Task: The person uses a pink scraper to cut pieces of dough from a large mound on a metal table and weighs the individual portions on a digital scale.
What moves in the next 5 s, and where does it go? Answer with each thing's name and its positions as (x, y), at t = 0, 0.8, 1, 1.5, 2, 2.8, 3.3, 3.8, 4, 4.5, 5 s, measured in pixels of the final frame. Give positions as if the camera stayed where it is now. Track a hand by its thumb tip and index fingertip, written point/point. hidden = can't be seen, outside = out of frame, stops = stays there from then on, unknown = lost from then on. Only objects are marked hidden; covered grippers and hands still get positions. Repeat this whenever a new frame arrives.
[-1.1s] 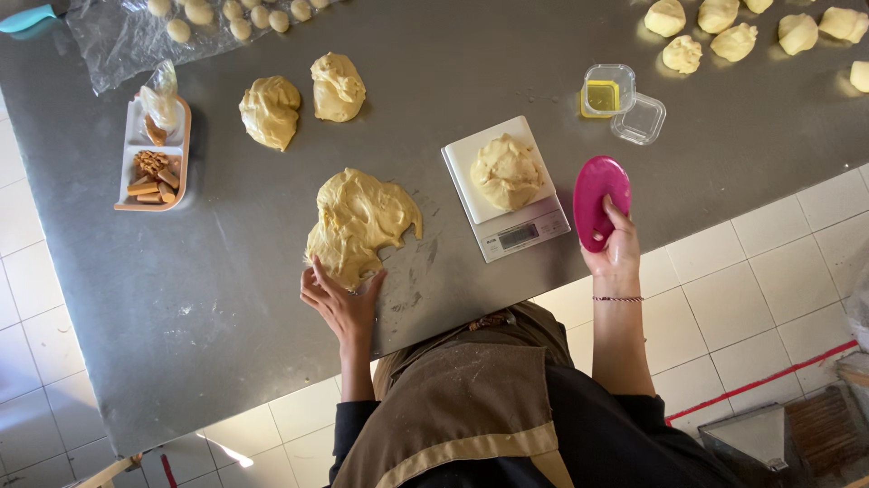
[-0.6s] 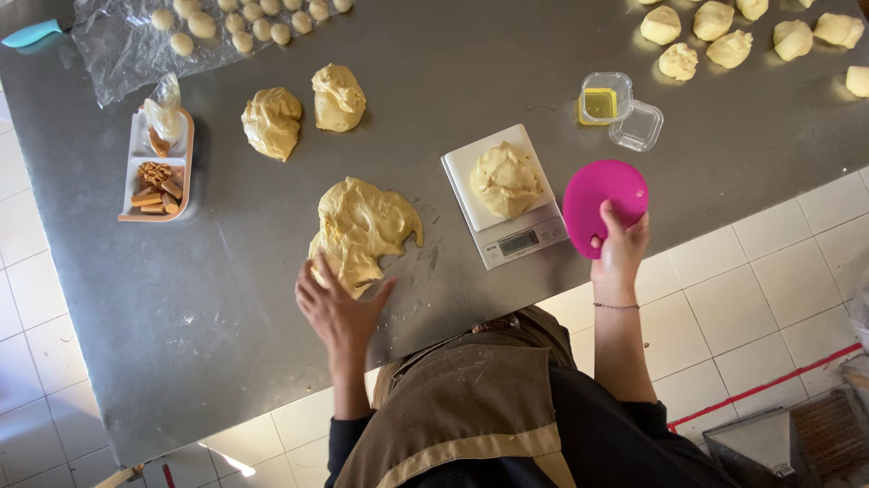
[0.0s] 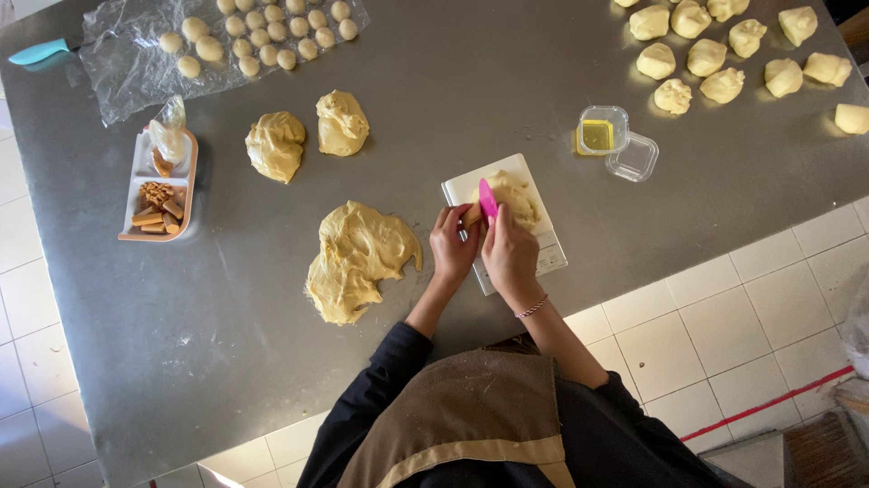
pink oval dough scraper: (487, 201) (485, 176) (469, 185) (582, 187) (613, 208) (607, 211) (528, 232) (519, 224) (518, 238) (492, 200) (539, 191)
small scrap of dough: (470, 216) (468, 211) (460, 219) (366, 288) hidden hidden hidden hidden hidden hidden hidden
small scrap of dough: hidden hidden hidden hidden hidden hidden hidden hidden (476, 226) (461, 225) (446, 225)
left hand: (477, 219)/(471, 205) (466, 217)/(467, 201) (465, 219)/(465, 209) (387, 286)/(369, 265) (396, 281)/(381, 269) (400, 273)/(380, 270) (511, 249)/(495, 219) (494, 240)/(492, 221) (471, 231)/(478, 221) (488, 231)/(482, 216) (431, 218)/(445, 215)
right hand: (493, 220)/(499, 210) (493, 193)/(498, 180) (473, 202)/(478, 196) (577, 189)/(605, 176) (610, 209)/(631, 199) (603, 211)/(633, 199) (534, 241)/(538, 240) (519, 229)/(528, 215) (521, 238)/(530, 225) (496, 217)/(503, 222) (534, 193)/(552, 182)

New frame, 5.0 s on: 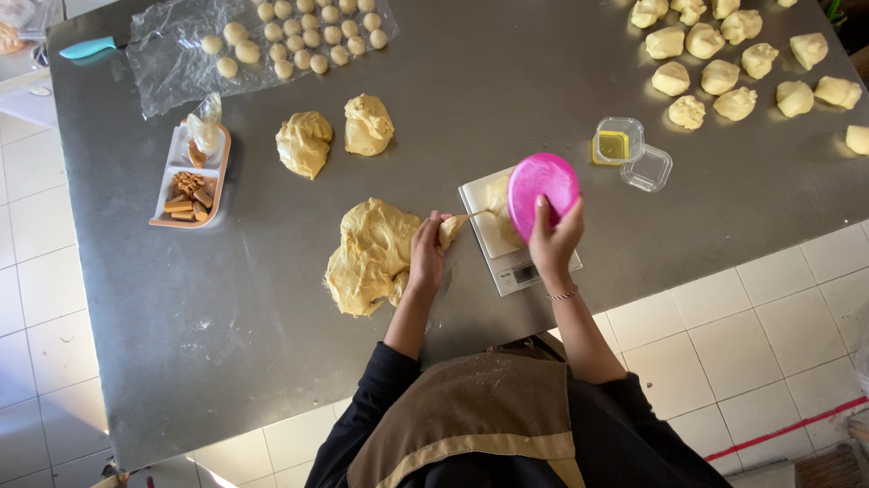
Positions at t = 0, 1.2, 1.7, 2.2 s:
pink oval dough scraper: (543, 197) (630, 227) (622, 227) (546, 243)
small scrap of dough: (451, 228) (397, 286) (401, 295) (399, 298)
left hand: (437, 220)/(450, 218) (405, 293)/(389, 285) (404, 306)/(396, 287) (530, 269)/(501, 240)
right hand: (538, 198)/(556, 188) (627, 224)/(651, 218) (620, 227)/(644, 219) (548, 252)/(560, 258)

